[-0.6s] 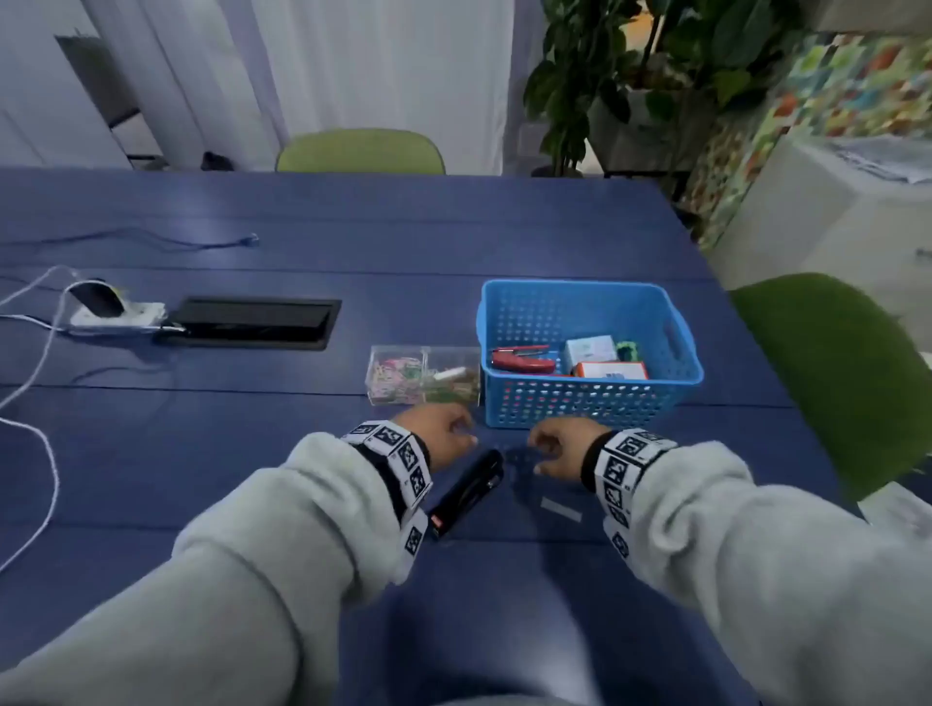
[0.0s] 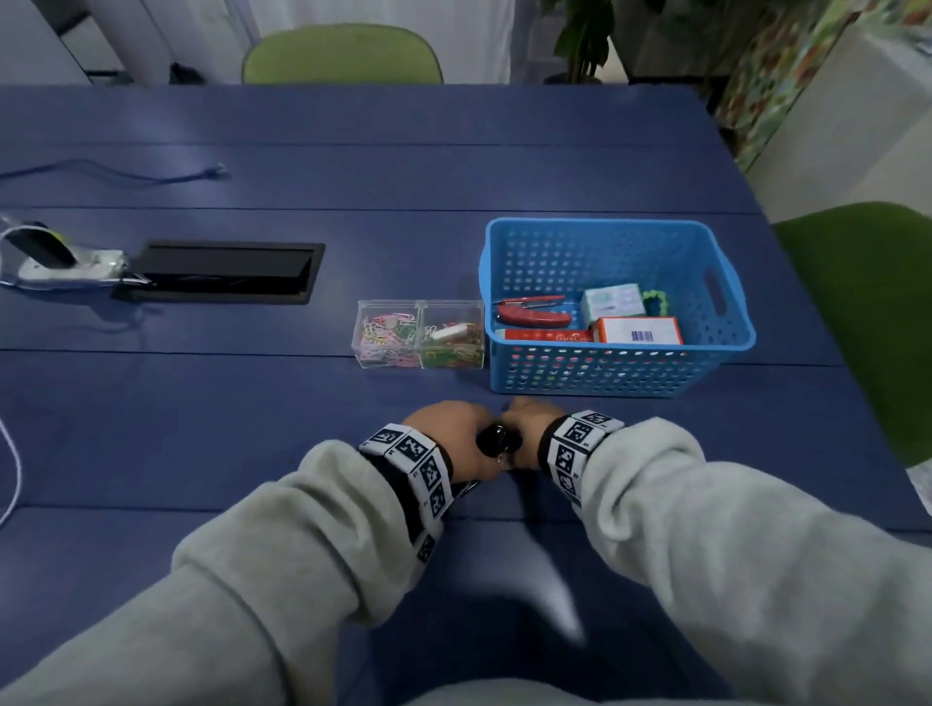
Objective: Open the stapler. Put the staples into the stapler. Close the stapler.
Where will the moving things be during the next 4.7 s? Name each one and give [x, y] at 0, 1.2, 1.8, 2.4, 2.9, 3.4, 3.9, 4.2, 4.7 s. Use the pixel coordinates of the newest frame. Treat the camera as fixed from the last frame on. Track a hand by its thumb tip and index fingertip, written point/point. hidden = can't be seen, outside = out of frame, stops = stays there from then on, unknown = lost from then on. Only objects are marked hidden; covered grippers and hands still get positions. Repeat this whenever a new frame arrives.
black stapler: [497, 440] [468, 456] [478, 461] [478, 460] [477, 459] [472, 458] [467, 457] stops
silver strip of staples: hidden hidden [571, 486] [561, 451] hidden hidden hidden hidden hidden
left hand: [500, 462]/[486, 449] [424, 479]/[430, 437] [434, 472]/[457, 438] [434, 473]/[456, 441] [433, 473]/[455, 441] [437, 472]/[458, 440] [436, 474]/[454, 431] [425, 473]/[439, 432] [391, 472]/[392, 443]
right hand: [500, 463]/[499, 437] [522, 469]/[526, 446] [581, 506]/[582, 475] [567, 455]/[561, 452] [520, 441]/[517, 429] [505, 446]/[505, 437] [501, 465]/[507, 455] [501, 465]/[482, 435] [532, 464]/[529, 449]

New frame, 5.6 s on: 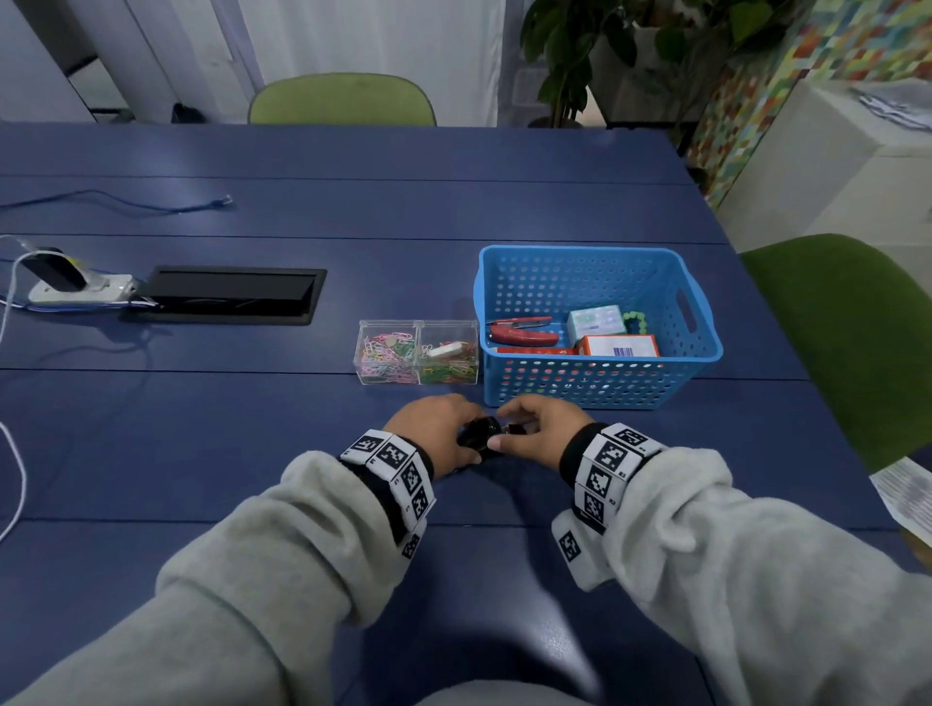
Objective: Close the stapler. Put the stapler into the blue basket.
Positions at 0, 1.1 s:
black stapler: [484, 434] [521, 357]
left hand: [480, 454]/[488, 417] [500, 383]/[502, 340]
right hand: [485, 443]/[492, 419] [559, 335]/[553, 327]

